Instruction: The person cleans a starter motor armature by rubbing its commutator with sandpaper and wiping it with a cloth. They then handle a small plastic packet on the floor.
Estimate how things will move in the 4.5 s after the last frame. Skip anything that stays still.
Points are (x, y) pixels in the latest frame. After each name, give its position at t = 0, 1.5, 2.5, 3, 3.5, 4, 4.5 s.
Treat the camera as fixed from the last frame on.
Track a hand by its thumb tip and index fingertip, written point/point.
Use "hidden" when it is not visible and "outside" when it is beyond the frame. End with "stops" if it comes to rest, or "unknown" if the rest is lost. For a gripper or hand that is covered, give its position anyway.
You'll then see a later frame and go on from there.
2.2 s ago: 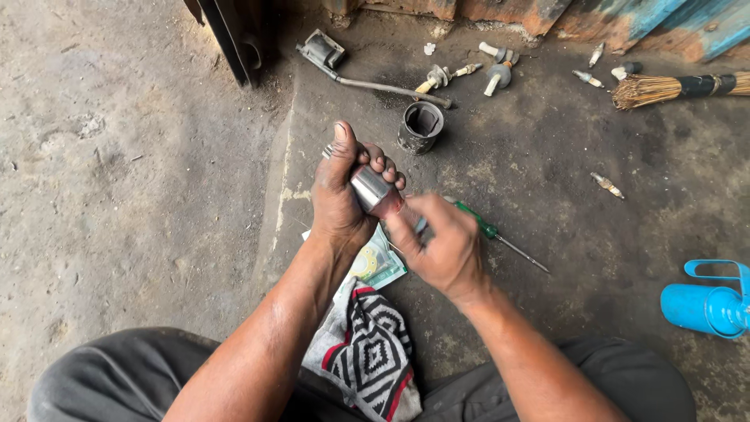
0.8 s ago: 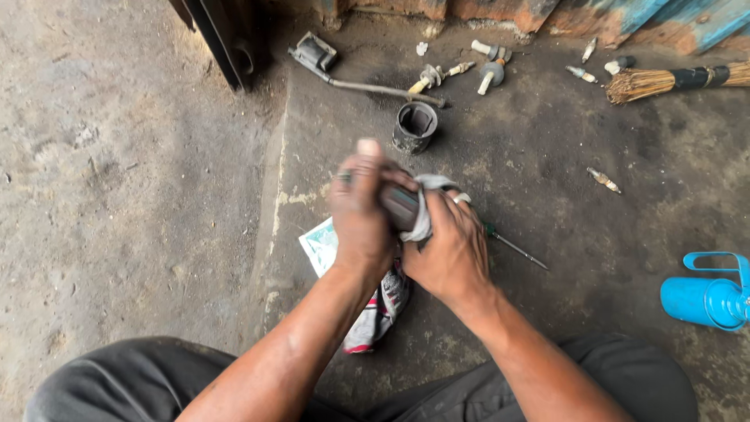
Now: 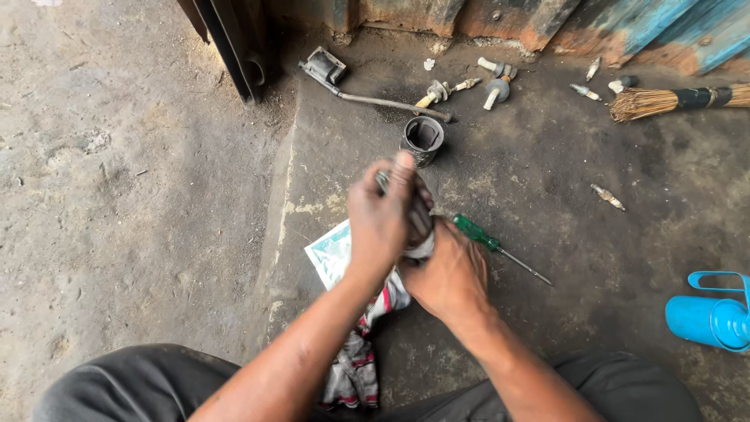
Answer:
starter motor armature: (410, 215) (424, 234) (330, 179) (350, 187) (350, 191) (367, 208) (354, 215)
patterned black, white and red cloth: (369, 322) (368, 330) (349, 356) (368, 370) stops
small green screwdriver: hidden hidden (414, 261) (414, 261) (402, 258) (427, 241) (398, 249)
left hand: (397, 160)/(410, 185) (440, 182)/(439, 221) (273, 115)/(311, 147) (303, 129)/(333, 153) (307, 141)/(327, 153) (344, 167)/(359, 177) (328, 173)/(352, 188)
right hand: (403, 255)/(424, 230) (408, 265)/(420, 249) (392, 369)/(371, 328) (460, 259)/(456, 256) (419, 295)/(413, 290) (436, 245)/(425, 232) (392, 248)/(390, 236)

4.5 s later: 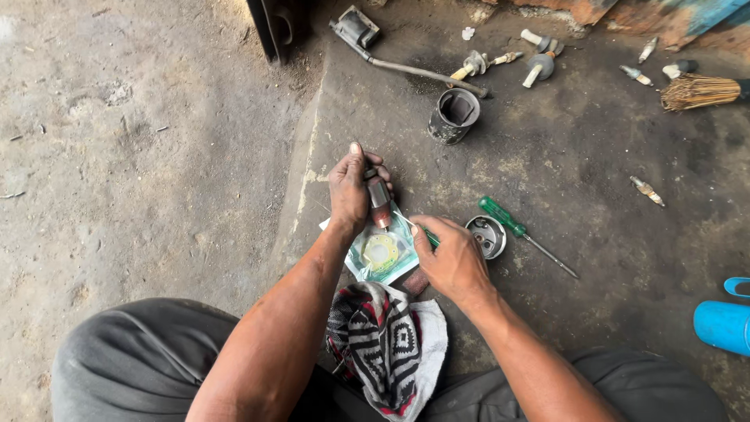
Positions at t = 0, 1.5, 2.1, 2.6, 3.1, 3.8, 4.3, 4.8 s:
starter motor armature: (377, 193) (375, 196) (377, 199) (377, 196) (381, 204) stops
small green screwdriver: (422, 232) (403, 235) (405, 237) (409, 239) (418, 242) (415, 241) (407, 247) (421, 241)
left hand: (355, 148)/(378, 165) (357, 149)/(377, 165) (359, 152)/(378, 166) (355, 143)/(378, 170) (351, 142)/(376, 179) (351, 142)/(373, 179) stops
right hand: (415, 230)/(414, 219) (401, 242)/(395, 226) (403, 241)/(397, 226) (405, 244)/(399, 233) (411, 240)/(405, 229) (407, 238)/(401, 227) (408, 253)/(400, 241) (413, 238)/(407, 228)

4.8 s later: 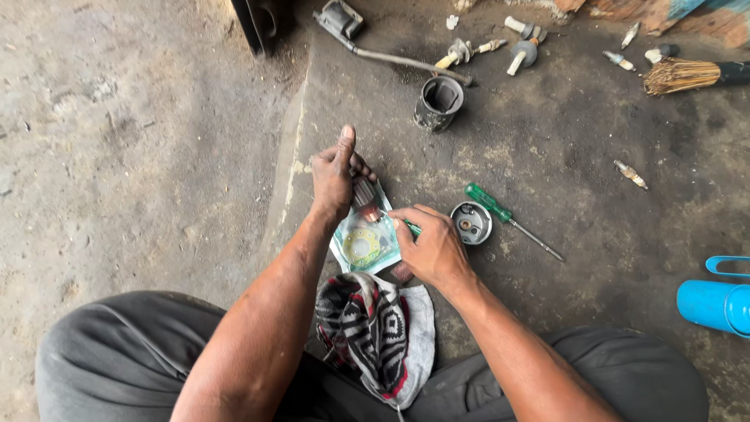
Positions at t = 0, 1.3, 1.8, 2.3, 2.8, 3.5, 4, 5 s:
small green screwdriver: (407, 225) (392, 233) (405, 226) (403, 225) (397, 230) (391, 230) (401, 227) (392, 226)
left hand: (347, 131)/(355, 168) (360, 142)/(361, 168) (361, 140)/(361, 165) (359, 145)/(360, 166) (359, 149)/(361, 162) (349, 138)/(363, 164) stops
right hand: (399, 223)/(393, 213) (389, 237)/(383, 225) (395, 226)/(388, 217) (394, 224)/(386, 213) (393, 232)/(385, 219) (390, 236)/(381, 224) (392, 226)/(386, 214) (389, 229)/(381, 216)

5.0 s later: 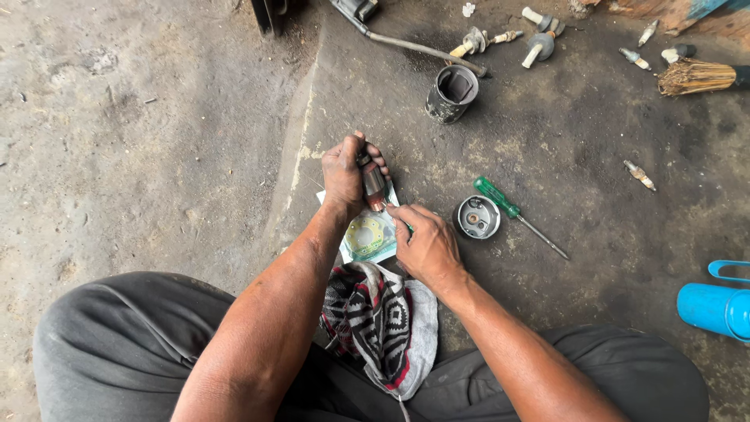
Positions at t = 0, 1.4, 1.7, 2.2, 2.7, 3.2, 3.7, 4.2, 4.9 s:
small green screwdriver: (401, 218) (406, 219) (400, 220) (413, 224) (403, 221) (402, 224) (412, 220) (407, 220) (422, 221)
left hand: (358, 132)/(374, 152) (360, 124)/(373, 157) (368, 125)/(375, 158) (356, 126)/(372, 152) (365, 125)/(373, 158) (379, 136)/(380, 153) (369, 128)/(377, 154) (369, 126)/(374, 153) (364, 129)/(372, 155)

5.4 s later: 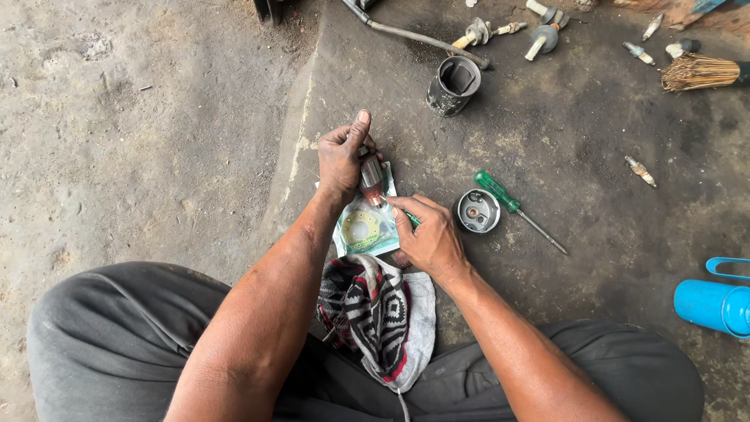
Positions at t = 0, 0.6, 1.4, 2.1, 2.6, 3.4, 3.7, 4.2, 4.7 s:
starter motor armature: (371, 173) (370, 173) (371, 176) (370, 181) (368, 182) (370, 137) (425, 154) (486, 354) (466, 218)
patterned black, white and red cloth: (376, 319) (376, 319) (376, 319) (376, 319) (376, 319) (420, 281) (457, 181) (418, 374) (410, 288)
small green screwdriver: (407, 215) (406, 215) (417, 217) (410, 218) (404, 224) (445, 214) stops
left hand: (365, 116)/(367, 148) (363, 116)/(366, 147) (365, 117)/(370, 143) (372, 120)/(365, 149) (372, 121)/(364, 150) (263, 32)/(322, 94) (323, 42)/(383, 114) (496, 190)/(480, 241) (491, 124)/(486, 162)
right hand: (396, 211)/(390, 199) (396, 211)/(389, 200) (405, 213)/(400, 201) (398, 213)/(393, 203) (396, 224)/(389, 212) (470, 209)/(446, 200) (443, 219)/(489, 153) (458, 330)/(430, 298) (433, 301)/(412, 269)

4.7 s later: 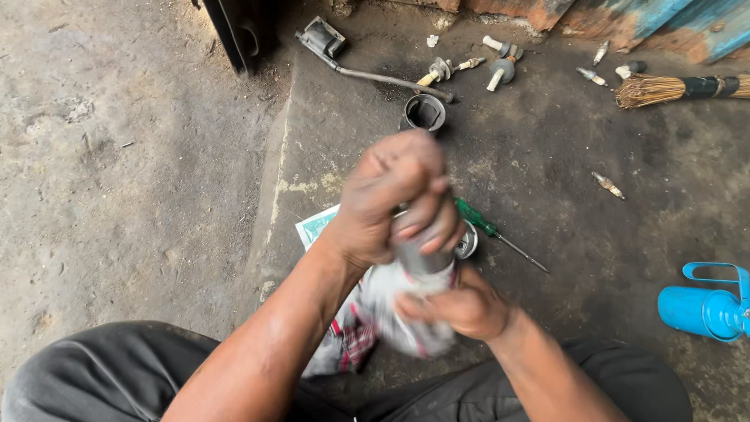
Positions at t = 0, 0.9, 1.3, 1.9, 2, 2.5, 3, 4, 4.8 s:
starter motor armature: (422, 244) (362, 201) (381, 193) (344, 152) (346, 155) (378, 173) (401, 168) (403, 169) (379, 185)
patterned black, white and red cloth: (387, 314) (345, 367) (364, 357) stops
folded sandpaper strip: (384, 291) (384, 291) (384, 291) (401, 290) (401, 296) (429, 186) (432, 200) (435, 211) (421, 210)
left hand: (432, 159)/(435, 191) (253, 102)/(322, 146) (329, 116)/(356, 126) (316, 114)/(334, 121) (316, 117)/(337, 122) (362, 132)/(372, 134) (383, 132)/(389, 129) (383, 142)/(386, 137) (350, 116)/(365, 127)
right hand: (409, 324)/(388, 295) (360, 388)/(345, 377) (427, 201)/(385, 208) (429, 286)/(401, 276) (405, 296)/(404, 284) (440, 185)/(439, 167) (439, 193)/(439, 174) (443, 191)/(441, 187) (413, 227)/(420, 217)

